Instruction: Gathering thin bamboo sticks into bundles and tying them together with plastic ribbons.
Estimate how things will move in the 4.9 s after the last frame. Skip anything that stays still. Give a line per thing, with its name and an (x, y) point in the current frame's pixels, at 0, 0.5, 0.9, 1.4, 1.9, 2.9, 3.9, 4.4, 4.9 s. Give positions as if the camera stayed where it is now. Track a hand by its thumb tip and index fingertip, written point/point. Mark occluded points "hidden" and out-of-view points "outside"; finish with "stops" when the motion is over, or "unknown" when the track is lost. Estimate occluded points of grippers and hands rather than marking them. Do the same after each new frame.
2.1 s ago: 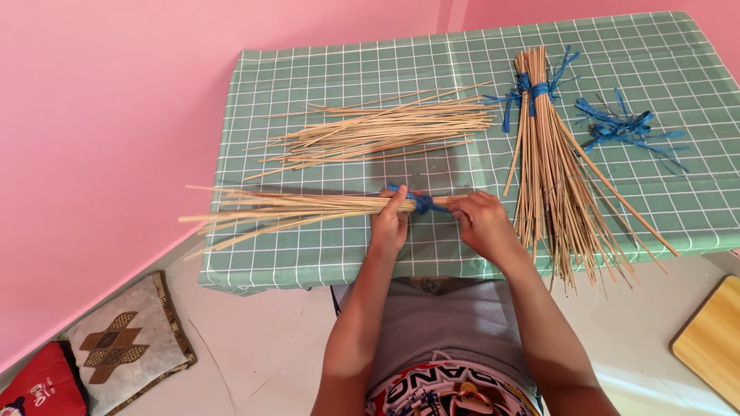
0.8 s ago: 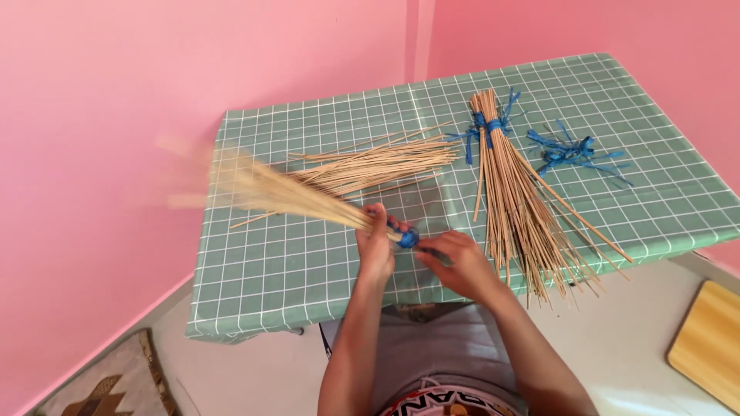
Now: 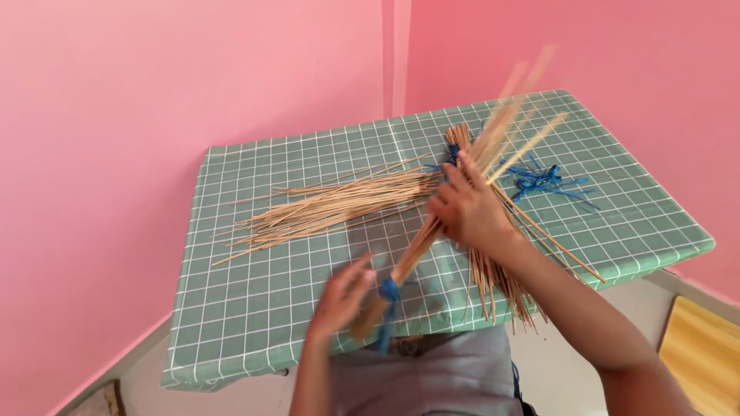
bamboo stick bundle tied with blue ribbon: (449, 211) (457, 210) (453, 190) (463, 207) (486, 231) (464, 209) stops
left hand: (371, 277)/(375, 258) (275, 233)/(305, 211) (311, 230)/(322, 222) (336, 245)/(339, 238) (308, 264)/(313, 260) (318, 249)/(327, 249) (340, 222)/(359, 229) stops
right hand: (432, 203)/(442, 206) (449, 217)/(455, 211) (455, 222)/(464, 192) (453, 209)/(455, 186) (465, 235)/(471, 210) (390, 280)/(391, 259) (391, 264)/(390, 248) (420, 213)/(433, 193) (430, 218)/(436, 204)

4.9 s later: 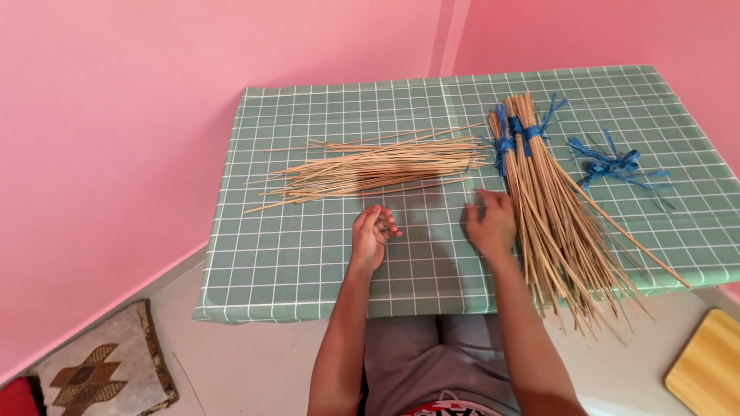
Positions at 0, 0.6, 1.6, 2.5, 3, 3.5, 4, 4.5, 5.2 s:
untied bunch of thin bamboo sticks: hidden (373, 183) (372, 224) (363, 221) (363, 223) (362, 224) (355, 225) (343, 228) (335, 230)
left hand: (376, 205)/(387, 212) (379, 205)/(390, 211) (379, 205)/(388, 194) (359, 200)/(383, 211) (368, 201)/(384, 212) (366, 201)/(383, 212) (366, 201)/(383, 211) (369, 201)/(386, 211) (373, 203)/(389, 217)
right hand: (468, 207)/(478, 193) (427, 185)/(424, 169) (427, 217)/(420, 214) (472, 213)/(499, 201) (462, 211)/(490, 198) (460, 212)/(484, 195) (449, 216)/(469, 194) (438, 218)/(449, 196) (440, 212)/(445, 203)

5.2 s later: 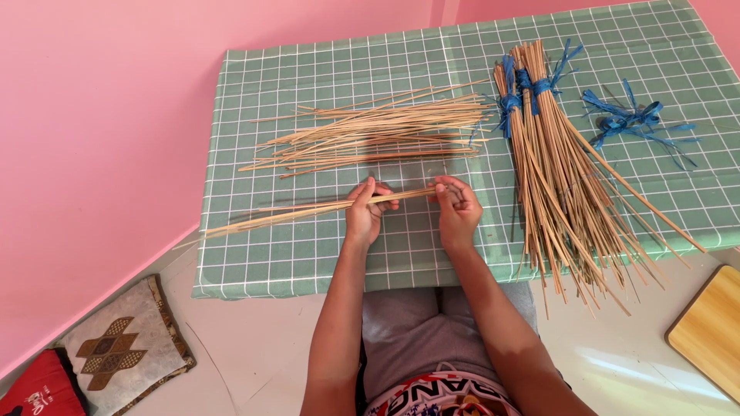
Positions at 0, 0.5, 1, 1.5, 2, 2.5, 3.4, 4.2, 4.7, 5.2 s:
untied bunch of thin bamboo sticks: (330, 207) (326, 205) (326, 201) (332, 203) (331, 203) (331, 203) (350, 194) (346, 198) (338, 201) (331, 199)
small handful of bamboo sticks: hidden hidden (374, 158) (378, 159) (378, 160) (352, 182) hidden hidden hidden hidden
left hand: (369, 178)/(386, 191) (363, 175)/(385, 194) (361, 174)/(383, 194) (363, 174)/(386, 193) (362, 174)/(387, 190) (370, 176)/(383, 167) (366, 176)/(380, 176) (372, 177)/(384, 179) (373, 178)/(385, 183) (370, 179)/(383, 190)
right hand: (440, 185)/(445, 175) (433, 185)/(440, 180) (428, 155)/(426, 145) (430, 156)/(431, 154) (444, 154)/(440, 153) (442, 180)/(438, 178) (449, 189)/(498, 165) (447, 191)/(483, 162) (450, 182)/(446, 169) (456, 182)/(457, 175)

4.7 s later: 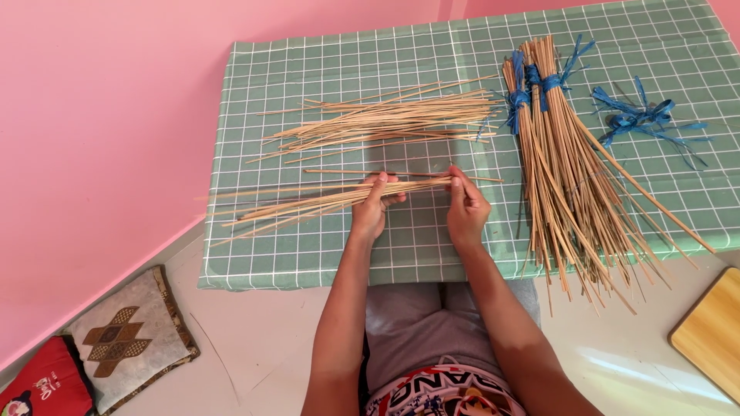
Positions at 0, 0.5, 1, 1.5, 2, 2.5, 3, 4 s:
right hand: (457, 178)/(454, 166) (463, 179)/(464, 172) (449, 185)/(443, 183) (459, 176)/(469, 165) (441, 134)/(450, 130) (445, 144)/(445, 143) (464, 136)/(464, 138) (470, 180)/(531, 169)

